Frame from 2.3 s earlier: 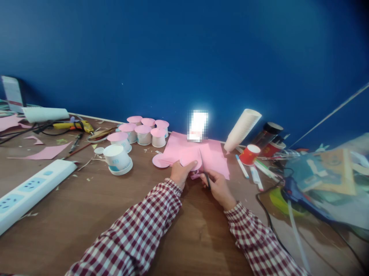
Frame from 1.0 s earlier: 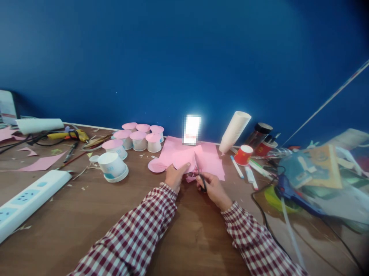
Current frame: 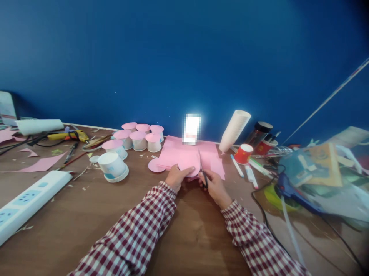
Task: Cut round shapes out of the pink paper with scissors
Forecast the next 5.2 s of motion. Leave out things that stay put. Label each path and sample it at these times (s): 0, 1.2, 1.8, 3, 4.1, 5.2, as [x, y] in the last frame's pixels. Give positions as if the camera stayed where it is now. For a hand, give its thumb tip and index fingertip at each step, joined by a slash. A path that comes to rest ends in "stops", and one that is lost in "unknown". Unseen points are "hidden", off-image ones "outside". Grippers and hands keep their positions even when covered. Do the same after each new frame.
black-handled scissors: [203, 172] [215, 164] [211, 165] [195, 179] [200, 169] [199, 172]
pink paper piece: [189, 162] [197, 166] [197, 164] [190, 159] [188, 157] [185, 159]
left hand: [197, 168]/[192, 167] [197, 171]/[194, 171] [197, 170]/[195, 169] [190, 165]/[188, 167] [190, 161]/[187, 161] [192, 162]/[188, 161]
right hand: [198, 173]/[198, 177] [210, 166]/[212, 169] [209, 169]/[212, 173] [193, 184]/[195, 180] [195, 175]/[197, 168] [194, 177]/[192, 172]

